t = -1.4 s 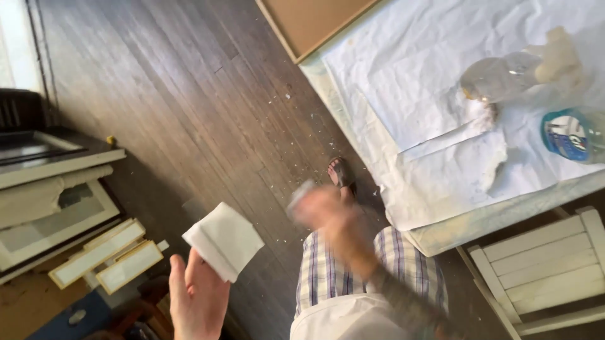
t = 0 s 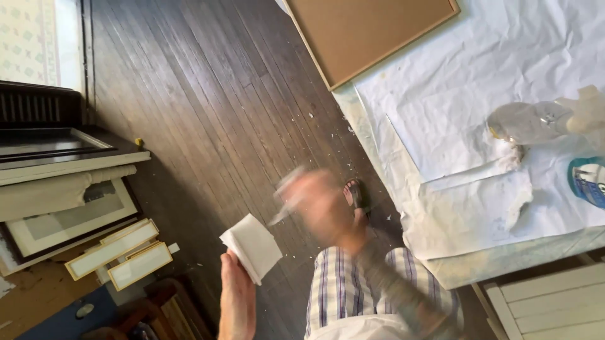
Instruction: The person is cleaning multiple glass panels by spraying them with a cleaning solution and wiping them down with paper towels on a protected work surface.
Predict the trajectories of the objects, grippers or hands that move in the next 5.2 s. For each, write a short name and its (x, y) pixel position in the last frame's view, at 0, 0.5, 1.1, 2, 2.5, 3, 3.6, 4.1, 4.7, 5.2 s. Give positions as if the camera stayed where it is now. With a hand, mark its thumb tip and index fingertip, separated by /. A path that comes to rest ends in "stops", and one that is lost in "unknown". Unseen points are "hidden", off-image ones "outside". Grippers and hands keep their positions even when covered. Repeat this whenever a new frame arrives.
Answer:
folded white paper towel: (251, 246) (249, 241) (243, 245) (242, 241) (241, 243) (236, 247) (243, 240) (247, 241) (246, 244) (246, 250)
crumpled white paper towel: (288, 191) (307, 170) (333, 158) (339, 147) (378, 155) (382, 123) (401, 147) (402, 146) (283, 245) (255, 280)
left hand: (224, 254)/(241, 231) (228, 250)/(240, 231) (222, 253)/(232, 235) (216, 253)/(232, 237) (214, 254)/(224, 234) (208, 257)/(221, 245) (214, 252)/(232, 235) (240, 247)/(233, 225) (223, 257)/(238, 230) (211, 260)/(233, 229)
right hand: (298, 195)/(287, 196) (328, 171)/(316, 165) (351, 156)/(340, 158) (347, 155)/(340, 148) (380, 147)/(372, 141) (379, 123)/(375, 116) (392, 146)/(392, 143) (396, 145)/(396, 144) (299, 250)/(290, 249) (275, 267)/(266, 268)

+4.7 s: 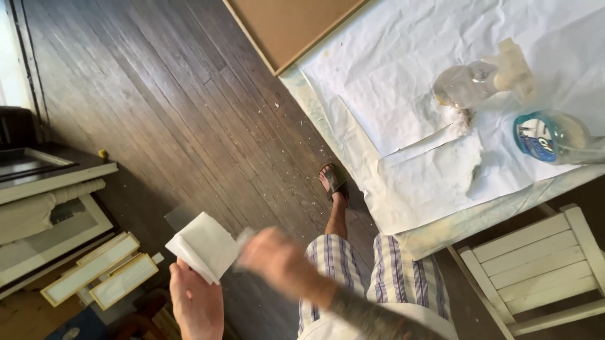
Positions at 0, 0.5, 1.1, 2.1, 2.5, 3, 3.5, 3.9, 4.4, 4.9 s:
clear rectangular glass panel: (279, 191) (278, 197) (278, 194) (327, 215) (338, 224) (319, 204) (323, 130) (341, 105) (349, 104) (328, 136)
folded white paper towel: (203, 246) (204, 252) (207, 249) (207, 245) (208, 242) (211, 228) (262, 181) (286, 161) (288, 153) (266, 197)
crumpled white paper towel: (245, 242) (216, 282) (280, 156) (455, 174) stops
clear spray bottle with cream trigger: (479, 80) (479, 80) (479, 80) (479, 80) (479, 80) (479, 80) (472, 85) (498, 81) (496, 80) (476, 81)
left hand: (175, 264)/(195, 234) (163, 269)/(189, 233) (166, 268)/(198, 234) (199, 245)/(205, 237) (202, 237)/(199, 228) (202, 228)/(200, 221) (256, 182)/(258, 176) (278, 162)/(282, 156) (282, 155)/(287, 152) (262, 201)/(261, 197)
right hand: (261, 244)/(250, 245) (235, 266)/(225, 268) (287, 169)/(276, 167) (453, 187)/(463, 165) (466, 207)/(473, 193) (459, 205)/(468, 191) (477, 71)/(499, 59) (518, 62)/(538, 47) (529, 79)/(603, 53) (392, 229)/(393, 237)

